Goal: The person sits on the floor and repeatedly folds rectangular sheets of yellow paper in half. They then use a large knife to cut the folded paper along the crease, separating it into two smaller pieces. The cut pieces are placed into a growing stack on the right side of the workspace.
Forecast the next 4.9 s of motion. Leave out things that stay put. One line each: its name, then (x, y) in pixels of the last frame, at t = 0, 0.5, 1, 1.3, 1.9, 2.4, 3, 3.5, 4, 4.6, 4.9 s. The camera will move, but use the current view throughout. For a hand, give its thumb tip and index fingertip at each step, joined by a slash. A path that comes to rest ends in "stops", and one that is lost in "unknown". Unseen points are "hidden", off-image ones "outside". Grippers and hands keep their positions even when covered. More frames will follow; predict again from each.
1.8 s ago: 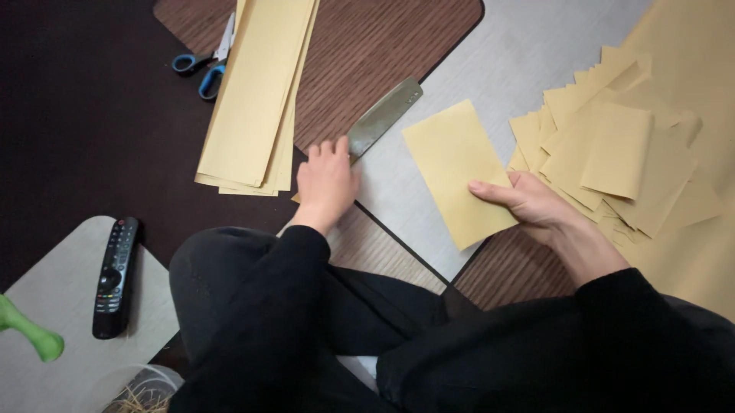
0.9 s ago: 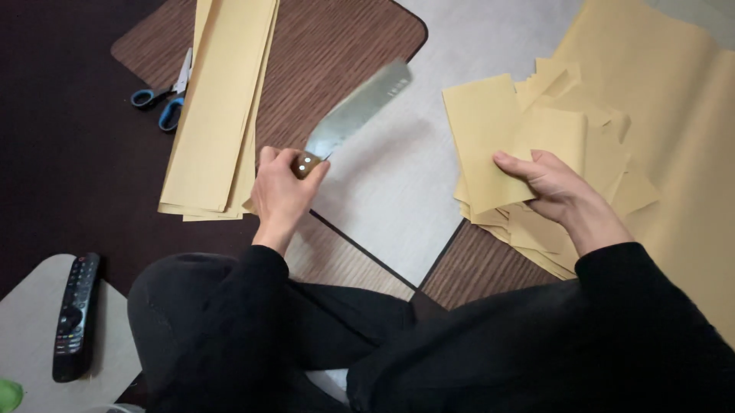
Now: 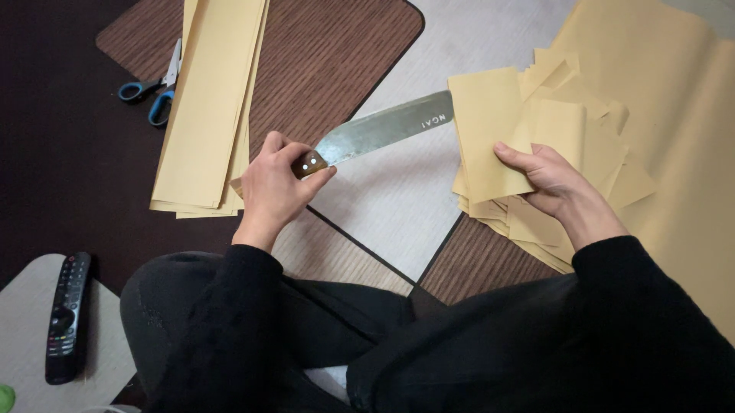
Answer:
large knife with wooden handle: (345, 142) (344, 143) (362, 152) (368, 150) (360, 146) (358, 146) (353, 147) (369, 152) (357, 146) (373, 156) (363, 151)
small folded yellow paper: (491, 134) (490, 134) (450, 155) (431, 168) (437, 161) (444, 156) (442, 162) (429, 170) (448, 163) (429, 179) (442, 175)
left hand: (331, 176)/(313, 155) (329, 175)/(312, 155) (346, 179)/(332, 162) (347, 177)/(334, 163) (342, 178)/(327, 157) (339, 178)/(323, 158) (335, 176)/(320, 157) (352, 177)/(337, 163) (340, 177)/(323, 157) (359, 181)/(342, 167) (346, 178)/(330, 161)
right hand: (495, 146)/(490, 152) (496, 145)/(490, 151) (453, 167)/(458, 173) (436, 178)/(441, 183) (445, 175)/(449, 178) (450, 168)/(458, 173) (451, 172)/(454, 175) (437, 182)/(442, 184) (456, 174)/(461, 174) (434, 191)/(441, 193) (450, 187)/(456, 187)

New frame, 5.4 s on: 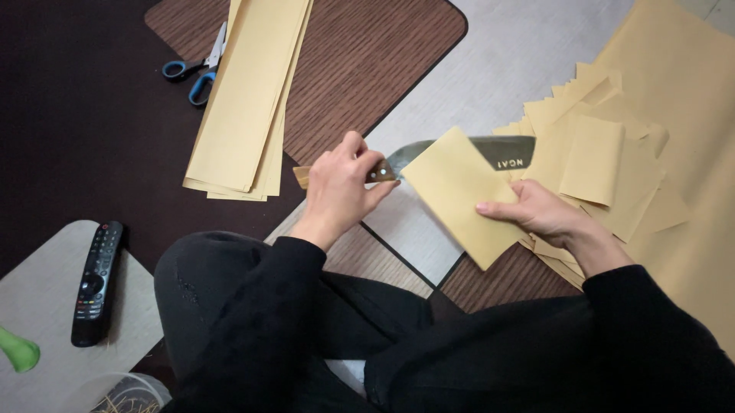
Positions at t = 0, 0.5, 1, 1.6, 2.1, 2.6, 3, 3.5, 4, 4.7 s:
large knife with wooden handle: (411, 159) (396, 152) (364, 132) (345, 144) stops
small folded yellow paper: (466, 196) (468, 194) (473, 196) (467, 176) (443, 175) (605, 152) (619, 161) stops
long yellow paper strip: (249, 76) (249, 76) (249, 76) (249, 76) (249, 76) (249, 76) (249, 76) (249, 76) (249, 76) (277, 19)
left hand: (393, 184)/(380, 167) (377, 179)/(365, 158) (354, 164)/(335, 152) (385, 153)/(386, 153) (424, 199)/(416, 207) (408, 193)/(404, 189) (427, 194)/(417, 172) (443, 220)/(454, 157) (243, 96)/(226, 48) (262, 165)/(215, 144)
right hand: (475, 206)/(475, 208) (475, 204)/(480, 206) (478, 203)/(482, 202) (473, 194)/(474, 192) (459, 214)/(462, 209) (602, 173)/(617, 189) (528, 183)/(532, 174) (569, 167)/(473, 169) (595, 156)/(533, 158) (503, 160)/(480, 165)

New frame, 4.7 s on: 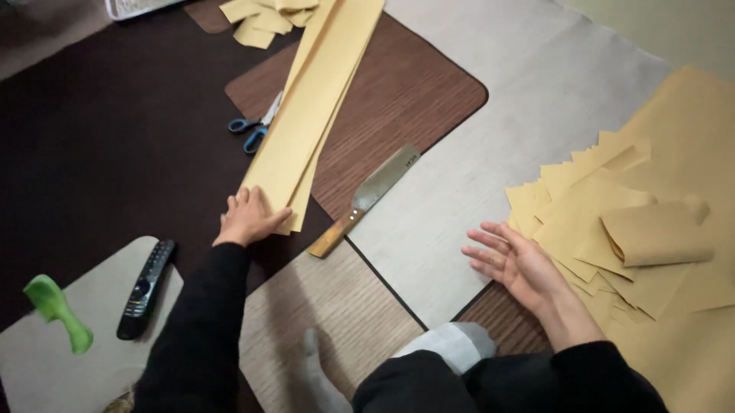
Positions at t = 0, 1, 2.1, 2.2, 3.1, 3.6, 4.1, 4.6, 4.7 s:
long yellow paper strip: (312, 98) (337, 125) (472, 206) (483, 205) (400, 219) (437, 243) stops
left hand: (290, 209)/(258, 189) (330, 213)/(318, 216) (489, 209)/(498, 216) (478, 195)/(487, 202) (390, 172)/(394, 163) (465, 278)/(474, 246) (463, 268)/(469, 243) stops
right hand: (503, 223)/(483, 226) (469, 255)/(486, 231) (601, 279)/(588, 271) (627, 298)/(612, 283) (521, 257)/(526, 266) (526, 263)/(525, 266) (519, 262)/(518, 270) stops

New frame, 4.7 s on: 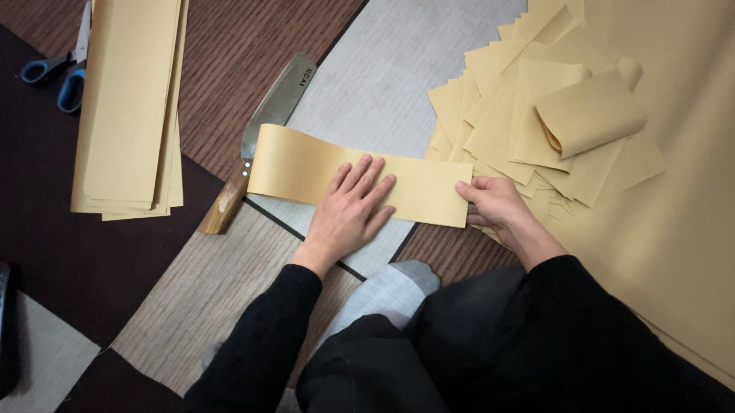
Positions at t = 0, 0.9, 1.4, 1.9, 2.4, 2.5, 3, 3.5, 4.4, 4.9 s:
long yellow paper strip: (361, 181) (359, 182) (359, 182) (416, 189) (416, 191) (416, 191) (433, 195) (469, 206) (476, 207) (476, 207)
left hand: (395, 210)/(395, 177) (395, 209)/(395, 177) (395, 209)/(394, 177) (393, 216)/(395, 177) (344, 205)/(338, 160) (336, 205)/(331, 161) (334, 200)/(336, 162) (373, 203)/(377, 165) (375, 202)/(377, 164) (364, 237)/(376, 202)
right hand: (456, 182)/(455, 188) (455, 184)/(454, 189) (456, 182)/(456, 190) (515, 185)/(519, 194) (518, 193)/(522, 201) (520, 194)/(524, 203) (536, 201)/(538, 205) (570, 219)/(582, 224) (391, 195)/(373, 162) (389, 201)/(374, 170)

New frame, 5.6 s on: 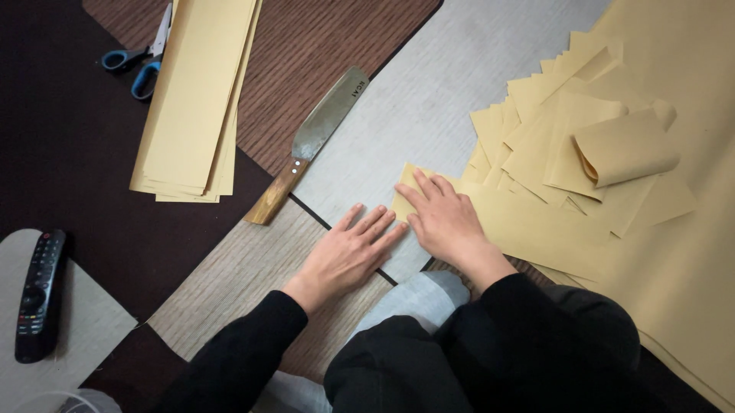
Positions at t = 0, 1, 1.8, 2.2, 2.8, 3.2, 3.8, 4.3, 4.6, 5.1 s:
large knife with wooden handle: (309, 142) (309, 142) (309, 142) (309, 142) (307, 143) (336, 170) (332, 197) stops
long yellow paper strip: (503, 223) (495, 222) (470, 248) (481, 246) (488, 231) (499, 229) (504, 231) stops
left hand: (391, 256)/(405, 225) (389, 256)/(400, 224) (396, 195)/(390, 210) (354, 178)/(352, 178) (299, 182)/(278, 142) (329, 200)/(302, 187) (318, 232)/(298, 209) stops
right hand: (410, 217)/(400, 187) (435, 201)/(444, 160) (430, 227)/(437, 228) (461, 214)/(467, 214) (473, 198)/(471, 200) (492, 189)/(485, 192) (499, 186)/(490, 190) stops

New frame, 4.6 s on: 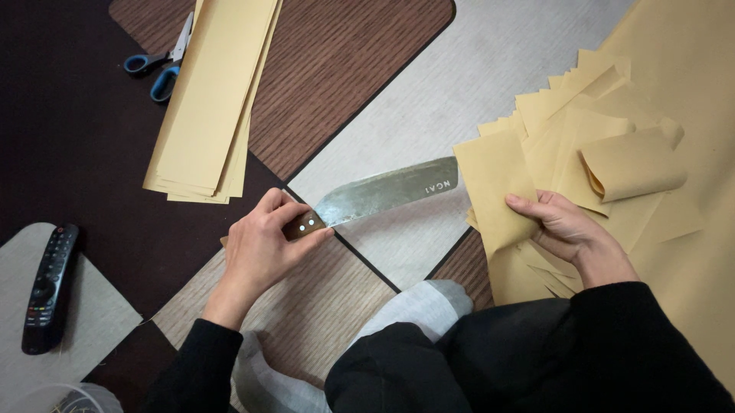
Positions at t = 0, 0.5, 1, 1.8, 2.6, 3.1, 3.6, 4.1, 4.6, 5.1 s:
large knife with wooden handle: (342, 203) (341, 202) (358, 200) (410, 190) (364, 196) (413, 192) (366, 191) (417, 194) (398, 190) (382, 197)
long yellow paper strip: (512, 243) (512, 244) (504, 246) (490, 251) (494, 248) (491, 254) (501, 249) (493, 253) stops
left hand: (327, 237)/(309, 215) (328, 236)/(309, 214) (344, 233)/(324, 211) (399, 219)/(377, 202) (352, 227)/(330, 207) (402, 222)/(384, 205) (353, 224)/(331, 202) (402, 226)/(386, 207) (386, 222)/(367, 202) (368, 229)/(351, 209)
right hand: (507, 199)/(499, 200) (506, 198)/(498, 201) (497, 204)/(493, 205) (476, 213)/(473, 213) (483, 208)/(483, 210) (474, 215)/(475, 218) (491, 208)/(491, 208) (483, 216)/(483, 217) stops

